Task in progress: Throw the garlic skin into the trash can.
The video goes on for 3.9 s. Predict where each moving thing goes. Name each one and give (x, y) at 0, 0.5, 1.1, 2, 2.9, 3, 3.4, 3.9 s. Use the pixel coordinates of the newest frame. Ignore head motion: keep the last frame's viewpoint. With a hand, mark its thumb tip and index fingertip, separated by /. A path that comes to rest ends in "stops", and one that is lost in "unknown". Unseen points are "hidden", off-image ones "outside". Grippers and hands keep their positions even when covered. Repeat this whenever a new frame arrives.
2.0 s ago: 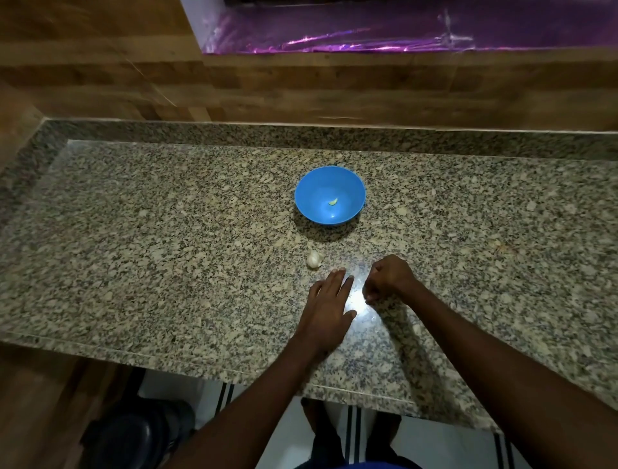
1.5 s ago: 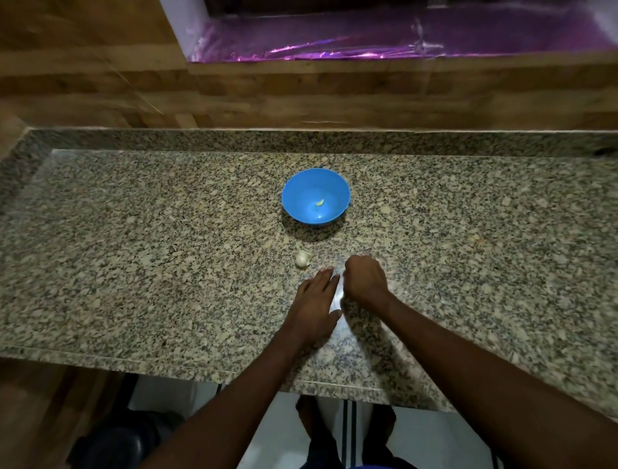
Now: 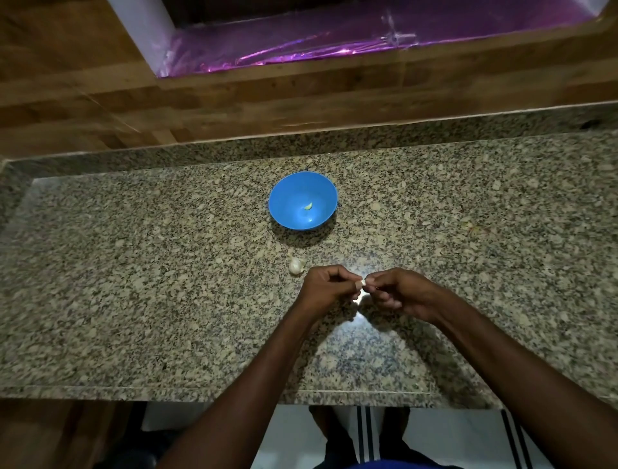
small garlic clove: (362, 282) (354, 284) (356, 287) (354, 288) (354, 291) stops
left hand: (360, 286)/(360, 283) (349, 287)/(350, 287) (351, 289)/(351, 287) (349, 286)/(351, 290) (342, 293)/(350, 289) (342, 293)/(350, 288) (354, 292)/(355, 287) (352, 293)/(351, 294)
right hand: (370, 286)/(371, 292) (366, 295)/(369, 299) (365, 290)/(363, 304) (360, 285)/(361, 291) (358, 295)/(360, 301) (359, 293)/(360, 300) (361, 288)/(366, 301) (360, 290)/(362, 295)

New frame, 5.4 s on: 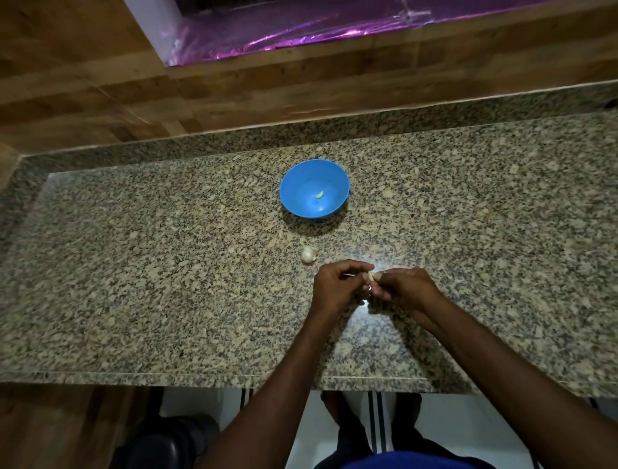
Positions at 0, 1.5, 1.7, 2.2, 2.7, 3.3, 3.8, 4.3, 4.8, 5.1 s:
left hand: (366, 277)/(371, 268) (361, 281)/(366, 277) (362, 280)/(365, 277) (367, 278)/(372, 276) (365, 279)/(370, 270) (373, 279)/(372, 273) (364, 277)/(373, 265) (358, 267)/(365, 250) (374, 282)/(377, 277) (354, 280)/(358, 274)
right hand: (375, 280)/(375, 284) (372, 291)/(370, 301) (376, 289)/(372, 298) (375, 274)/(374, 290) (376, 282)/(375, 290) (378, 282)/(378, 287) (381, 280)/(379, 285) (391, 283)/(388, 285) (385, 285)/(386, 288) (394, 285)/(391, 291)

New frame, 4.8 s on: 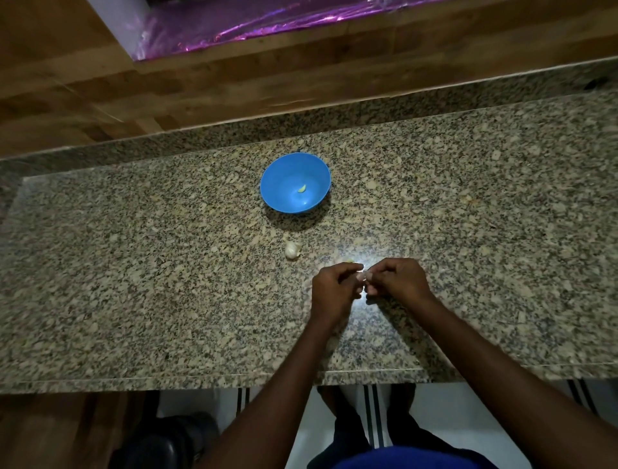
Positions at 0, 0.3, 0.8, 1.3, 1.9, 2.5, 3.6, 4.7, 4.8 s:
papery garlic skin: (364, 278) (371, 280) (369, 280) (369, 281) (399, 290) (429, 303) hidden (263, 290) (246, 300)
left hand: (357, 275)/(360, 270) (338, 274)/(342, 268) (339, 272)/(342, 277) (348, 286)/(350, 288) (359, 303)/(370, 301) (373, 320)/(382, 319) (356, 298)/(356, 294) (266, 292)/(266, 285) (248, 300)/(248, 296)
right hand: (368, 278)/(370, 281) (378, 278)/(375, 284) (372, 280)/(371, 283) (379, 282)/(371, 281) (403, 290)/(400, 292) (433, 302)/(427, 300) (387, 305)/(383, 308) (295, 288)/(290, 288) (279, 295)/(274, 296)

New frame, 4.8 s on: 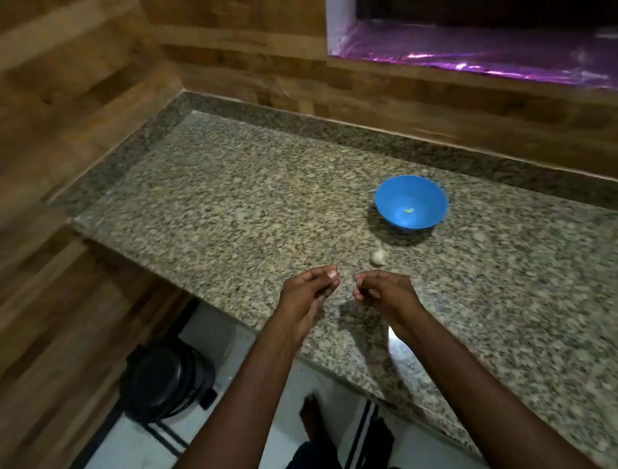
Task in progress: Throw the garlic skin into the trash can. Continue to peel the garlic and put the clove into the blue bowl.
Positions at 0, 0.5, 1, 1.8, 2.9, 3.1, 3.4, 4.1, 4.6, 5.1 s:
small garlic clove: hidden hidden hidden hidden hidden hidden hidden hidden (442, 292) (416, 219)
papery garlic skin: (332, 274) (138, 319) outside (111, 391) hidden hidden hidden hidden hidden hidden
left hand: (334, 275)/(336, 271) (140, 323)/(142, 315) outside (110, 398)/(108, 392) (112, 382)/(112, 381) (92, 372)/(96, 369) (75, 338)/(81, 333) (338, 267)/(350, 271) (380, 305)/(387, 288) (348, 268)/(357, 263)
right hand: (360, 285)/(355, 284) (175, 317)/(170, 316) (10, 385)/(7, 385) (128, 377)/(135, 377) (140, 371)/(140, 372) (127, 364)/(122, 367) (116, 327)/(112, 334) (387, 282)/(380, 286) (430, 293)/(432, 293) (414, 213)/(417, 216)

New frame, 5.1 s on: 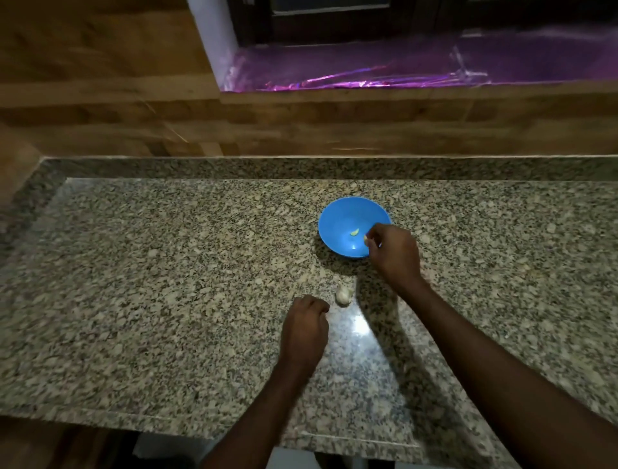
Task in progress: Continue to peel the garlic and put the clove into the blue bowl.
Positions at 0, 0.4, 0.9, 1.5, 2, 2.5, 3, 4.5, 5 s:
small garlic clove: (367, 241) (350, 246) stops
white garlic bulb: (343, 296) (343, 296) (356, 317) (373, 313) (366, 300) (357, 296) stops
small garlic clove: hidden hidden hidden hidden (398, 311) (404, 318) hidden (425, 315) (427, 321)
left hand: (318, 319)/(326, 311) (337, 306)/(330, 283) (343, 314)/(353, 309) (374, 320)/(375, 305) (367, 307)/(366, 291) (377, 345)/(378, 329) (380, 345)/(373, 314) (419, 315)/(417, 316) (416, 321)/(418, 340)
right hand: (367, 241)/(370, 243) (367, 246)/(367, 248) (374, 315)/(372, 321) (383, 319)/(381, 321) (398, 315)/(392, 313) (412, 319)/(407, 323) (405, 318)/(411, 325) (430, 314)/(429, 327) (432, 321)/(439, 331)

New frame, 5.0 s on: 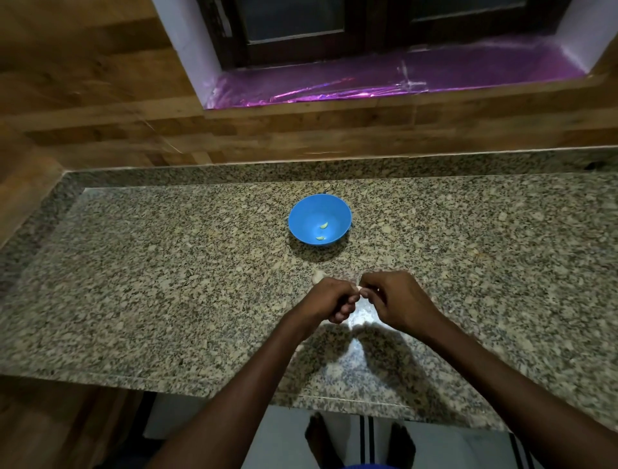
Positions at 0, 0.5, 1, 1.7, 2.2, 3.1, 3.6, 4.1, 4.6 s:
small garlic clove: (360, 289) (359, 296) (364, 288) (357, 287) (362, 298) (359, 315) (357, 308) stops
left hand: (353, 290)/(350, 303) (354, 298)/(357, 308) (359, 288)/(357, 303) (349, 291)/(349, 298) (353, 300)/(354, 311) (357, 312)/(353, 326) (352, 308)/(352, 313) (352, 305)/(352, 303) (351, 309)/(353, 306)
right hand: (364, 289)/(370, 297) (364, 295)/(372, 305) (368, 287)/(377, 296) (366, 285)/(363, 296) (372, 303)/(372, 306) (361, 312)/(363, 320) (365, 309)/(362, 312) (356, 307)/(358, 311) (364, 310)/(361, 316)

